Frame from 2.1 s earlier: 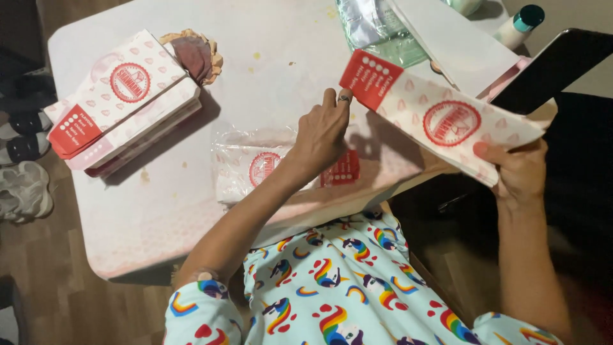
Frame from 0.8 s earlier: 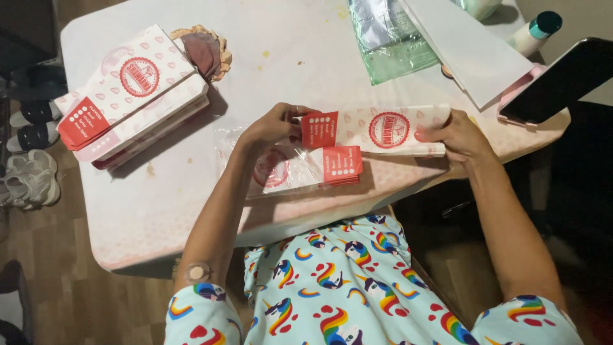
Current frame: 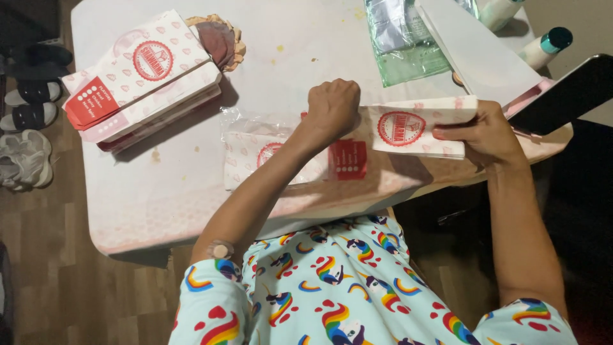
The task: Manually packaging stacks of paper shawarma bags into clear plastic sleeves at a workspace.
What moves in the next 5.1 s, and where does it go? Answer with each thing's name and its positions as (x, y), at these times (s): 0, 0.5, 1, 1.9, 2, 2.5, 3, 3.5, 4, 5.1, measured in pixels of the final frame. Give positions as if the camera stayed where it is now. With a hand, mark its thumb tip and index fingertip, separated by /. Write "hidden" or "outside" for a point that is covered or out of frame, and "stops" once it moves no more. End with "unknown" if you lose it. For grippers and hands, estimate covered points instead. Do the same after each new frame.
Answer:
stack of paper shawarma bags: (393, 127) (383, 124) (344, 123) (350, 120) (342, 119) (328, 120) (300, 119) (293, 105) (280, 97) (283, 158)
stack of paper shawarma bags: (297, 161) (297, 161) (297, 161) (297, 161) (297, 161) (297, 161) (297, 161) (302, 149) (339, 96) (325, 135)
clear plastic sleeve: (276, 146) (278, 145) (285, 143) (288, 145) (287, 141) (281, 145) (287, 142) (294, 128) (303, 102) (305, 150)
left hand: (341, 109)/(346, 109) (355, 113)/(359, 106) (398, 129)/(392, 109) (330, 82)/(305, 111) (335, 81)/(308, 111) (359, 87)/(333, 106) (375, 111)/(371, 86) (329, 102)/(310, 85) (281, 90)/(259, 39) (316, 123)/(314, 70)
right hand: (434, 137)/(435, 114) (419, 131)/(419, 112) (400, 133)/(402, 119) (382, 125)/(384, 108) (373, 125)/(374, 108) (364, 125)/(363, 109) (354, 132)/(348, 112) (357, 88)/(358, 74) (361, 84)/(357, 7) (357, 95)/(337, 56)

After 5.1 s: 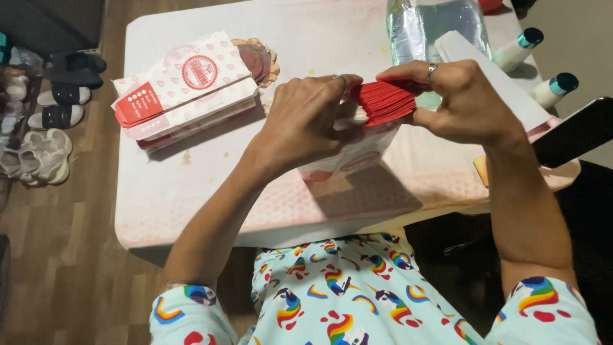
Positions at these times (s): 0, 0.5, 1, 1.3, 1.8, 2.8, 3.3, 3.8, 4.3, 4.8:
stack of paper shawarma bags: (321, 161) (315, 157) (333, 143) (333, 155) (332, 152) (332, 143) (338, 141) (331, 142) stops
stack of paper shawarma bags: (369, 139) (362, 129) (326, 187) (330, 194) (329, 191) (331, 184) stops
clear plastic sleeve: (350, 151) (342, 143) (329, 164) (332, 175) (330, 171) (331, 164) stops
left hand: (355, 132)/(359, 86) (343, 104)/(336, 84) (279, 136)/(263, 138) (286, 153)/(264, 153) (284, 169)/(263, 143) (288, 154)/(279, 117) (331, 160)/(336, 157) (330, 153)/(331, 153) (314, 152)/(303, 122) (311, 151)/(308, 121)
right hand: (394, 110)/(382, 76) (358, 169)/(410, 113) (373, 191)/(387, 145) (368, 188)/(382, 167) (371, 175)/(382, 168) (366, 163)/(363, 161) (368, 162)/(369, 160) (336, 150)/(350, 123) (331, 153)/(349, 120) (376, 146)/(381, 108)

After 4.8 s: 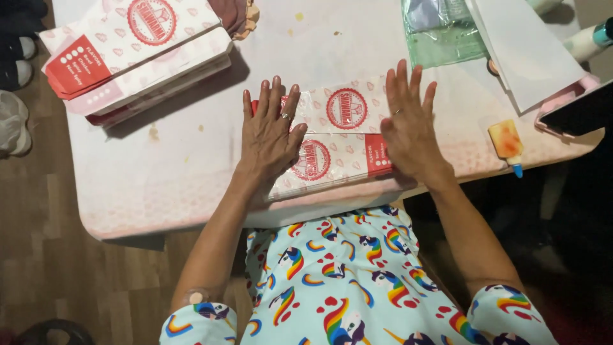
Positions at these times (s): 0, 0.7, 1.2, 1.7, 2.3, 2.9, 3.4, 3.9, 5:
stack of paper shawarma bags: (328, 108) (334, 110) (321, 133) (308, 154) (320, 156) (315, 160) (322, 164) (324, 154) (314, 163)
stack of paper shawarma bags: (329, 160) (335, 161) (346, 178) (384, 145) (394, 147) (440, 128) (386, 164) (392, 148) (424, 137)
clear plastic sleeve: (329, 134) (336, 136) (333, 155) (346, 145) (359, 158) (346, 177) (361, 176) (360, 174) (347, 170)
left hand: (303, 123)/(299, 87) (275, 112)/(273, 94) (267, 174)/(267, 164) (286, 202)/(288, 162) (324, 159)/(320, 86) (333, 165)/(293, 57) (335, 179)/(299, 71) (360, 195)/(339, 83) (339, 118)/(344, 107)
right hand: (384, 122)/(391, 72) (301, 210)/(295, 154) (309, 229)/(294, 215) (385, 164)/(384, 153) (415, 145)/(432, 79) (320, 180)/(305, 113) (363, 162)/(364, 98) (376, 197)/(381, 181) (328, 165)/(330, 177)

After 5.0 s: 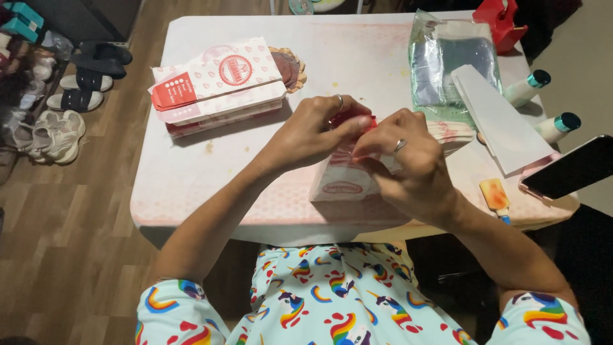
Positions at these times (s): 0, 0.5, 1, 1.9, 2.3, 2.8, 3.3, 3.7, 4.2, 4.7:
stack of paper shawarma bags: (343, 163) (345, 163) (341, 161) (347, 177) (348, 168) (350, 141) (368, 150) (420, 156) (453, 146) (450, 144)
stack of paper shawarma bags: (421, 149) (395, 161) (428, 149) (408, 163) (403, 146) (393, 119) (382, 114) (393, 135) (403, 133) (405, 129)
clear plastic sleeve: (366, 171) (372, 168) (362, 171) (379, 174) (378, 156) (372, 134) (368, 151) (406, 148) (428, 144) (428, 140)
left hand: (368, 123)/(370, 122) (360, 158)/(359, 100) (357, 182)/(336, 68) (383, 164)/(371, 146) (376, 134)/(359, 127) (382, 93)/(379, 82) (388, 86)/(407, 76) (447, 130)/(408, 111) (431, 118)/(444, 111) (431, 133)/(455, 99)
right hand: (357, 153)/(359, 155) (367, 134)/(378, 123) (335, 197)/(345, 120) (415, 149)/(416, 120) (428, 119)/(435, 104) (411, 80)/(423, 58) (359, 150)/(376, 140) (442, 164)/(449, 150) (496, 162)/(520, 105) (455, 151)/(484, 93)

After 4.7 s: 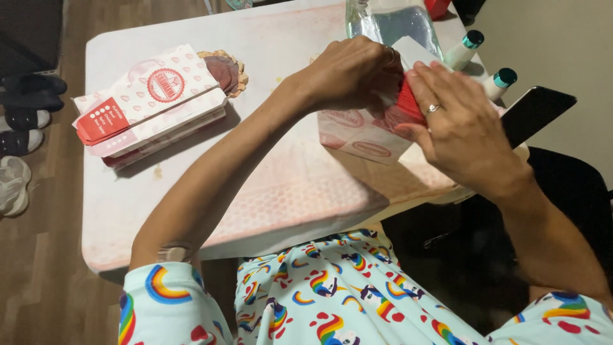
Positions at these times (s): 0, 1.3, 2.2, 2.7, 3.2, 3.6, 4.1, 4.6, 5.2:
stack of paper shawarma bags: (345, 119) (347, 116) (348, 116) (348, 115) (348, 116) (350, 116) (350, 115) (352, 115) (358, 117)
left hand: (372, 118)/(388, 79) (384, 120)/(402, 74) (383, 120)/(404, 74) (385, 118)/(409, 53) (385, 113)/(406, 53) (389, 115)/(410, 50) (387, 115)/(411, 51) (386, 112)/(416, 52) (388, 107)/(413, 50)
right hand: (395, 133)/(409, 71) (425, 78)/(426, 65) (442, 75)/(423, 64) (447, 78)/(434, 72) (435, 82)/(438, 67) (429, 83)/(424, 79) (425, 98)/(419, 87) (422, 97)/(414, 90) (405, 145)/(417, 72)

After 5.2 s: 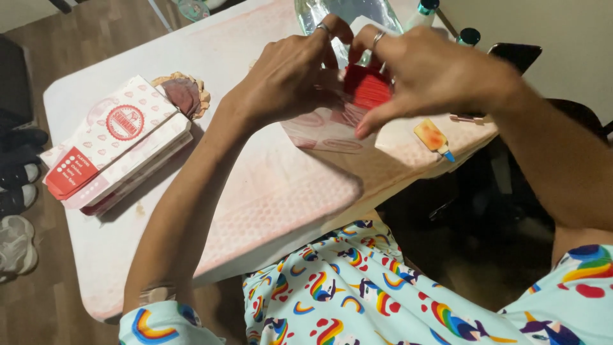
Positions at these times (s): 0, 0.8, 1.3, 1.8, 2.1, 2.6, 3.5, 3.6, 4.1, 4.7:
stack of paper shawarma bags: (352, 115) (228, 163) (217, 139) (218, 136) (211, 138) stops
stack of paper shawarma bags: (308, 120) (267, 148) (266, 133) (266, 126) (260, 126) stops
clear plastic sleeve: (330, 121) (250, 160) (242, 137) (244, 133) (236, 133) stops
left hand: (338, 103)/(345, 41) (234, 165)/(204, 129) (219, 125)/(185, 91) (224, 120)/(188, 87) (220, 123)/(187, 82) (206, 106)/(190, 82) (206, 113)/(187, 86) (206, 112)/(187, 85) stops
right hand: (361, 139)/(358, 61) (226, 135)/(211, 119) (227, 83)/(205, 84) (252, 79)/(215, 79) (218, 78)/(193, 71) (212, 83)/(191, 86) (218, 78)/(202, 87) (219, 86)/(201, 90) (220, 93)/(207, 92) (202, 87)/(191, 84)

